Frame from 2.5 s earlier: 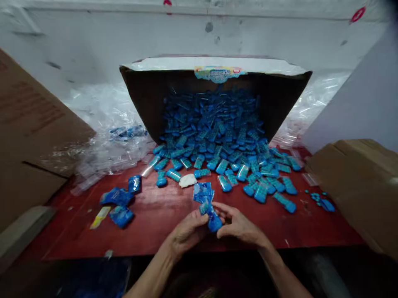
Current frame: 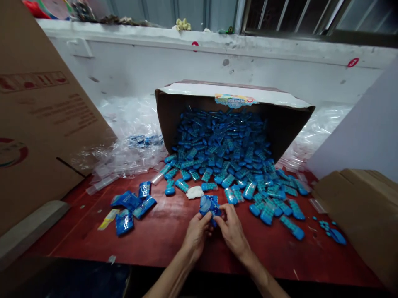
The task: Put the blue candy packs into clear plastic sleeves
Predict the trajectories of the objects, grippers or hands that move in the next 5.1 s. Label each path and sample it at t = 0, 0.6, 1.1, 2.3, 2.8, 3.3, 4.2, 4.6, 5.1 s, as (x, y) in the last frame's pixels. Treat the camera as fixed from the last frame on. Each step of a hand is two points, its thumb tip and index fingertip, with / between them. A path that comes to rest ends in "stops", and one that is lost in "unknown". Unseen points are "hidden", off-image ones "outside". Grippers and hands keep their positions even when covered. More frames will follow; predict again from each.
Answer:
blue candy pack: (230, 196) (230, 196) (225, 202) (222, 222) (217, 223) (216, 223) (156, 219) (142, 212) (138, 211)
blue printed plastic sleeve: (208, 208) (210, 205) (212, 210) (208, 213) (212, 217) (213, 218) (156, 219) (142, 212) (138, 211)
left hand: (213, 213)/(213, 215) (214, 210)/(215, 214) (206, 212)/(206, 220) (206, 212)/(207, 216) (213, 220)/(218, 216) (215, 223)/(221, 221) (190, 213)/(194, 212) (165, 204)/(166, 201) (209, 206)/(211, 208)
right hand: (217, 217)/(216, 213) (216, 208)/(215, 216) (227, 207)/(225, 203) (227, 219)/(222, 215) (219, 229)/(219, 206) (220, 234)/(220, 204) (214, 201)/(212, 204) (214, 199)/(213, 201) (215, 209)/(213, 201)

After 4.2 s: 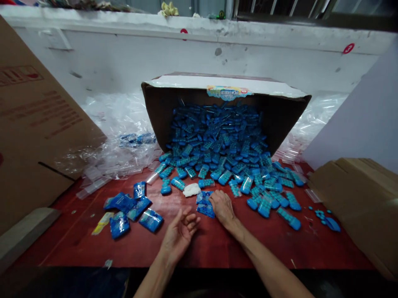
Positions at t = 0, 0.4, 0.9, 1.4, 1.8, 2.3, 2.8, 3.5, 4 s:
blue candy pack: (151, 220) (137, 214) (133, 214) stops
blue printed plastic sleeve: (151, 220) (137, 214) (133, 214) stops
blue candy pack: (247, 185) (247, 185) (247, 185) (247, 185) (247, 185) (227, 194) (225, 203) (226, 206) (221, 211)
left hand: (187, 211)/(191, 210) (161, 204)/(162, 201) (206, 204)/(208, 205) (213, 195)/(213, 202) (208, 201)/(208, 209) (206, 205)/(207, 211) (206, 204)/(207, 210) (205, 203)/(207, 207) (208, 203)/(209, 205)
right hand: (211, 198)/(210, 201) (211, 196)/(210, 197) (212, 206)/(210, 198) (216, 195)/(216, 204) (232, 193)/(233, 186) (229, 193)/(230, 184) (224, 207)/(231, 197) (225, 213)/(233, 205) (221, 219)/(227, 215)

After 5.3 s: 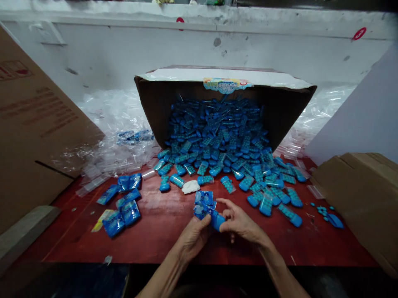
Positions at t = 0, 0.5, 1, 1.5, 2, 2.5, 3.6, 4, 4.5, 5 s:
left hand: (209, 215)/(212, 212) (211, 214)/(218, 217) (212, 213)/(218, 217) (209, 215)/(213, 217) (210, 216)/(215, 227) (216, 220)/(221, 223) (213, 221)/(216, 218) (212, 219)/(215, 218) (214, 223)/(215, 220) (212, 225)/(215, 220)
right hand: (221, 230)/(216, 203) (218, 220)/(216, 208) (218, 219)/(218, 205) (217, 227)/(214, 205) (216, 229)/(213, 208) (216, 228)/(213, 212) (218, 226)/(220, 215) (217, 231)/(219, 217) (214, 233)/(216, 217) (216, 231)/(217, 224)

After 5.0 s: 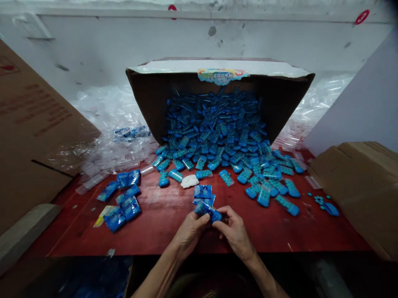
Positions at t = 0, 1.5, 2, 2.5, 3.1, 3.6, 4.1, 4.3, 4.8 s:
blue candy pack: (210, 212) (136, 200) stops
blue printed plastic sleeve: (206, 210) (136, 200) stops
blue candy pack: (226, 177) (226, 177) (226, 177) (226, 177) (226, 177) (223, 173) (225, 183) (223, 193) (221, 199)
left hand: (210, 216)/(213, 212) (190, 205)/(192, 204) (200, 198)/(202, 200) (205, 203)/(205, 204) (208, 201)/(208, 205) (205, 201)/(206, 208) (200, 202)/(202, 206) stops
right hand: (214, 222)/(215, 215) (206, 192)/(206, 190) (205, 198)/(203, 199) (208, 205)/(207, 203) (212, 201)/(211, 208) (218, 178)/(221, 169) (226, 176)/(225, 171) (230, 189)/(228, 182) (223, 204)/(226, 190)

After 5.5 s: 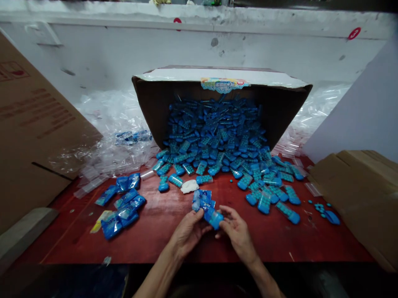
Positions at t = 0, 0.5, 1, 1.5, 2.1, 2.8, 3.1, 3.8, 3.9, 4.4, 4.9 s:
blue candy pack: (213, 218) (210, 219) (211, 217) (150, 207) (150, 202) stops
blue printed plastic sleeve: (203, 206) (206, 213) (208, 214) (150, 207) (150, 202) stops
blue candy pack: (204, 179) (204, 179) (204, 179) (204, 179) (204, 179) (204, 179) (204, 179) (204, 179) (204, 179) (211, 179) (228, 195)
left hand: (205, 210)/(208, 210) (209, 223)/(215, 217) (213, 219)/(220, 219) (143, 214)/(160, 208) (195, 210)/(197, 209) (202, 207)/(205, 210) (206, 208)/(207, 211) (204, 207)/(205, 213) (203, 207)/(203, 213) (197, 207)/(196, 214) (198, 208)/(199, 214)
right hand: (219, 223)/(219, 209) (217, 235)/(216, 206) (216, 227)/(214, 210) (215, 210)/(211, 204) (206, 196)/(206, 196) (209, 211)/(208, 206) (208, 209)/(208, 213) (226, 181)/(224, 179) (222, 180)/(219, 177) (213, 183)/(209, 181) (232, 195)/(232, 181)

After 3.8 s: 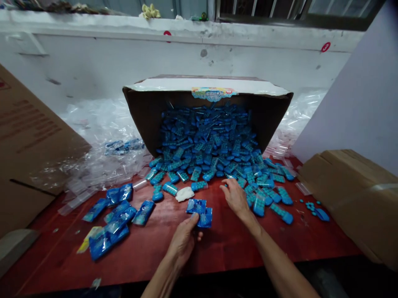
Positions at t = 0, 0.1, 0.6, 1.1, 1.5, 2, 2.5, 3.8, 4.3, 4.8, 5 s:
blue candy pack: (127, 216) (127, 216) (127, 216) (127, 216) (127, 216) (127, 216) (127, 216) (127, 216) (127, 216) (127, 216) (120, 225)
blue printed plastic sleeve: (127, 216) (127, 216) (127, 216) (127, 216) (127, 216) (127, 216) (127, 216) (127, 216) (127, 216) (127, 216) (120, 225)
blue candy pack: (144, 213) (144, 213) (144, 213) (144, 213) (144, 213) (144, 213) (144, 213) (144, 213) (144, 213) (144, 217) (133, 218)
blue printed plastic sleeve: (144, 213) (144, 213) (144, 213) (144, 213) (144, 213) (144, 213) (144, 213) (144, 213) (144, 213) (144, 217) (133, 218)
blue candy pack: (199, 185) (199, 185) (206, 185) (224, 200) (219, 214) (219, 219) (215, 227) (206, 229) (172, 238) (72, 285) (77, 273)
blue printed plastic sleeve: (202, 218) (202, 216) (201, 218) (202, 218) (201, 221) (200, 223) (201, 222) (202, 223) (172, 238) (72, 285) (77, 273)
left hand: (200, 214)/(201, 220) (199, 215)/(199, 221) (193, 215)/(192, 222) (194, 216)/(196, 222) (195, 216)/(198, 225) (194, 218)/(197, 226) (196, 214)/(199, 222) (205, 223)/(211, 222) (179, 243)/(181, 236) (72, 286)/(64, 276) (90, 262)/(89, 256)
right hand: (222, 186)/(220, 184) (218, 185)/(214, 183) (208, 189)/(204, 187) (227, 200)/(227, 186) (222, 218)/(224, 200) (219, 226)/(222, 206) (214, 234)/(221, 219) (211, 242)/(210, 213) (207, 233)/(202, 222) (145, 225)/(134, 222) (129, 224)/(116, 221)

